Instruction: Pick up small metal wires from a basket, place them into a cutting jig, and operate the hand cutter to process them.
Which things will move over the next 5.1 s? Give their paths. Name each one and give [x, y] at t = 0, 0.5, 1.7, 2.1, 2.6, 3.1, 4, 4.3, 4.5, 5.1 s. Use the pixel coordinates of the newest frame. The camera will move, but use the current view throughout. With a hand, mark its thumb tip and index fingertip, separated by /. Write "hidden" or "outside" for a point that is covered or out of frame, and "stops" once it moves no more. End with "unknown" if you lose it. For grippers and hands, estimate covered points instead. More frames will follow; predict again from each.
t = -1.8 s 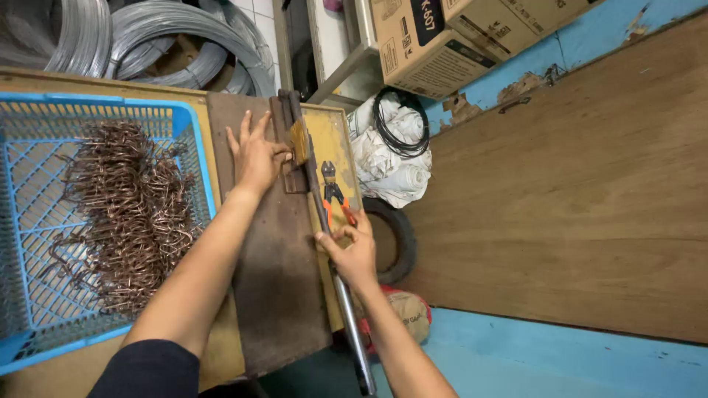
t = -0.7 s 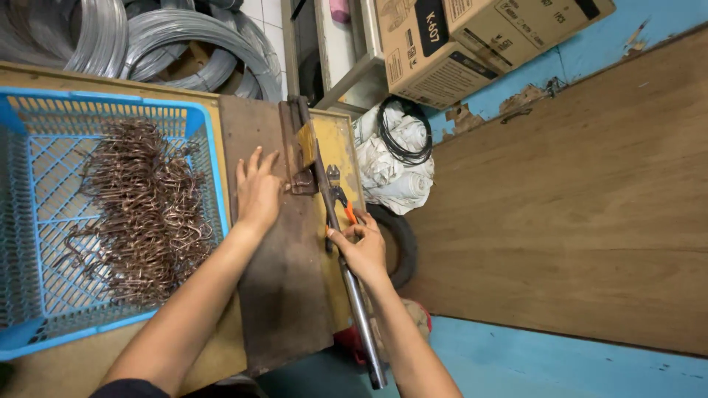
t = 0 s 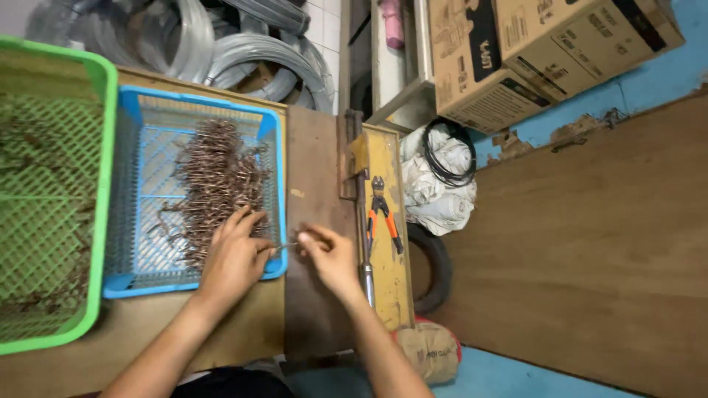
long metal cutter lever: [363, 234] [363, 234] [363, 234] [363, 234] [363, 234] [363, 234] [365, 233] [374, 234] [384, 232] [371, 235]
small copper wire piece: [285, 245] [253, 231] hidden hidden hidden hidden hidden hidden hidden hidden
small copper wire piece: hidden hidden [15, 190] outside [68, 194] [257, 185] [335, 163] [341, 166] [342, 167] [353, 166]
left hand: [273, 254]/[273, 250] [246, 257]/[245, 251] outside outside [54, 211]/[67, 204] [230, 197]/[232, 190] [323, 168]/[322, 166] [330, 166]/[326, 166] [333, 169]/[330, 168] [351, 171]/[348, 168]
right hand: [297, 240]/[303, 225] [262, 219]/[261, 214] [17, 198]/[40, 197] outside/[3, 207] [69, 188]/[73, 182] [277, 178]/[274, 184] [362, 254]/[370, 260] [373, 254]/[382, 257] [383, 248]/[390, 253] [369, 256]/[378, 258]

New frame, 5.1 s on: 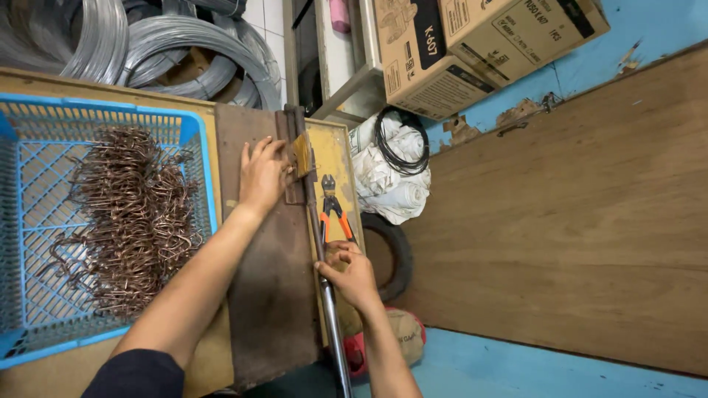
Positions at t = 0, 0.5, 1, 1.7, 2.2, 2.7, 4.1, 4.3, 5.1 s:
long metal cutter lever: [319, 243] [317, 243] [317, 236] [309, 232] [311, 235] [312, 238] [311, 244] stops
small copper wire piece: [294, 167] [290, 167] [293, 166] [294, 165] [295, 166] [293, 167] [223, 258] [181, 200] hidden
left hand: [292, 172]/[289, 169] [292, 167]/[289, 166] [290, 162]/[289, 164] [293, 167]/[292, 167] [291, 167]/[289, 163] [291, 163]/[289, 164] [209, 265]/[207, 264] [171, 208]/[166, 208] outside
right hand: [317, 266]/[328, 266] [322, 240]/[294, 259] [324, 228]/[313, 270] [308, 235]/[307, 257] [308, 233]/[295, 271] [306, 249]/[316, 255] [234, 258]/[243, 236] [187, 191]/[193, 184] outside

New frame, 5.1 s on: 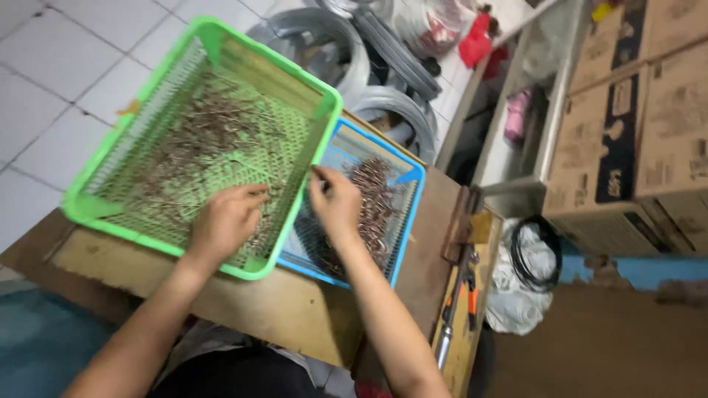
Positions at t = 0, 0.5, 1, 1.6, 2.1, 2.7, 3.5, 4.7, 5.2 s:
long metal cutter lever: [455, 298] [455, 298] [455, 298] [455, 298] [455, 298] [465, 306] [477, 306] [468, 302] [468, 298]
small copper wire piece: hidden hidden [239, 175] [364, 211] [435, 251] [449, 228] [456, 231] [463, 236] [471, 235]
left hand: [256, 209]/[269, 200] [213, 197]/[208, 192] [237, 179]/[236, 173] [341, 218]/[347, 208] [416, 249]/[422, 246] [442, 227]/[443, 225] [442, 228]/[449, 219] [459, 239]/[462, 235] [469, 234]/[469, 228]
right hand: [313, 177]/[312, 168] [233, 171]/[243, 162] [233, 194]/[237, 185] [380, 213]/[375, 217] [459, 267]/[462, 269] [459, 324]/[463, 330] [474, 326]/[477, 332] [480, 292]/[453, 318] [472, 291]/[443, 321]

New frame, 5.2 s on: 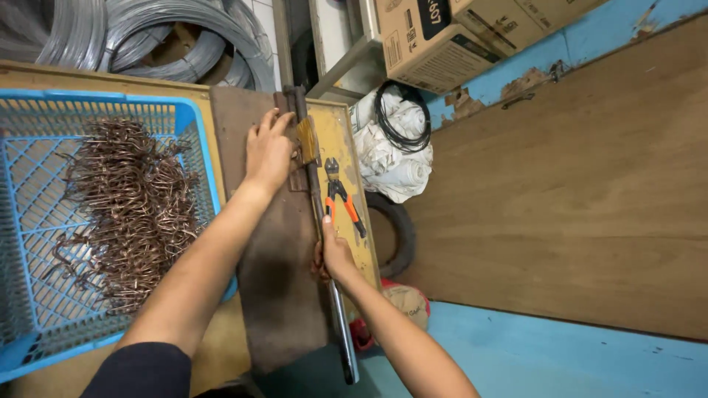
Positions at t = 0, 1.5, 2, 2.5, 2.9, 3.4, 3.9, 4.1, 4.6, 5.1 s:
long metal cutter lever: [323, 227] [320, 230] [349, 223] [341, 223] [325, 232] [320, 235] stops
small copper wire piece: [298, 153] [290, 158] [295, 163] [302, 168] [292, 194] [238, 265] [167, 162] hidden hidden hidden
left hand: [294, 153]/[292, 145] [290, 159]/[291, 154] [289, 166]/[290, 160] [286, 165]/[289, 157] [281, 196]/[281, 194] [222, 269]/[225, 266] [154, 176]/[151, 173] [148, 218]/[157, 204] outside outside
right hand: [323, 217]/[312, 264] [315, 238]/[327, 245] [339, 220]/[347, 226] [334, 226]/[341, 233] [323, 237]/[332, 241] [248, 271]/[252, 245] [182, 159]/[176, 135] [192, 166]/[181, 148] outside outside

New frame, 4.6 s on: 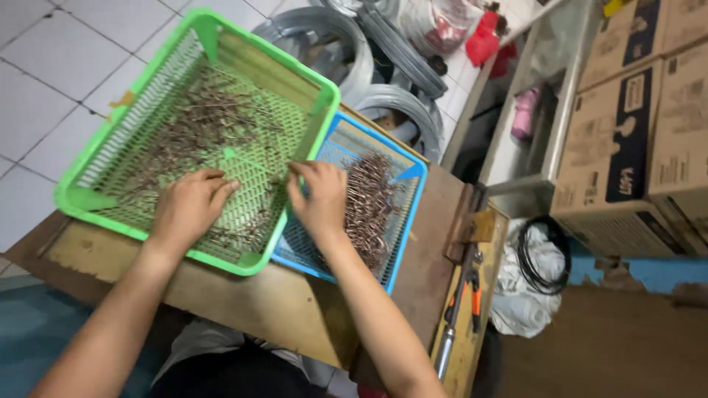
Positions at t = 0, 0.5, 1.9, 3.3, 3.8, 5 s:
long metal cutter lever: [456, 304] [456, 304] [456, 304] [483, 310] [481, 306] [460, 304]
small copper wire piece: hidden hidden [390, 219] [449, 227] [447, 236] [463, 236]
left hand: [234, 184]/[230, 187] [230, 197]/[222, 187] [374, 220]/[384, 215] [440, 220]/[442, 214] [432, 227]/[439, 216] [459, 235]/[462, 225]
right hand: [290, 178]/[290, 167] [273, 161]/[274, 165] [403, 228]/[405, 220] [481, 320]/[486, 331] [478, 321]/[482, 331] [459, 306]/[444, 305]

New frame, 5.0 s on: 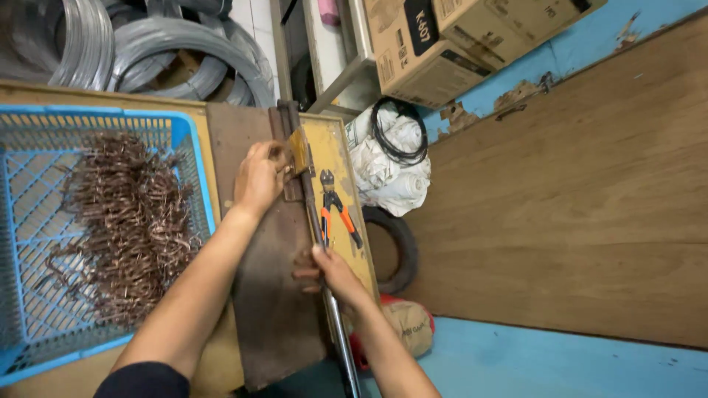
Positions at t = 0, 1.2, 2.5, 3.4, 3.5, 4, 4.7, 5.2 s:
long metal cutter lever: [319, 240] [311, 231] [314, 237] [316, 239] [315, 240] [306, 249] stops
small copper wire piece: [290, 168] [290, 166] [291, 167] [280, 219] [268, 229] [203, 300] hidden hidden
left hand: [285, 169]/[282, 157] [286, 163]/[289, 149] [289, 162]/[290, 167] [265, 227]/[265, 221] [254, 236]/[254, 228] [188, 308]/[191, 302] [159, 298]/[171, 280] outside
right hand: [314, 245]/[306, 250] [310, 224]/[300, 266] [312, 240]/[319, 251] [315, 244]/[325, 246] [310, 245]/[322, 248] [218, 298]/[215, 269] [202, 217]/[200, 208] outside

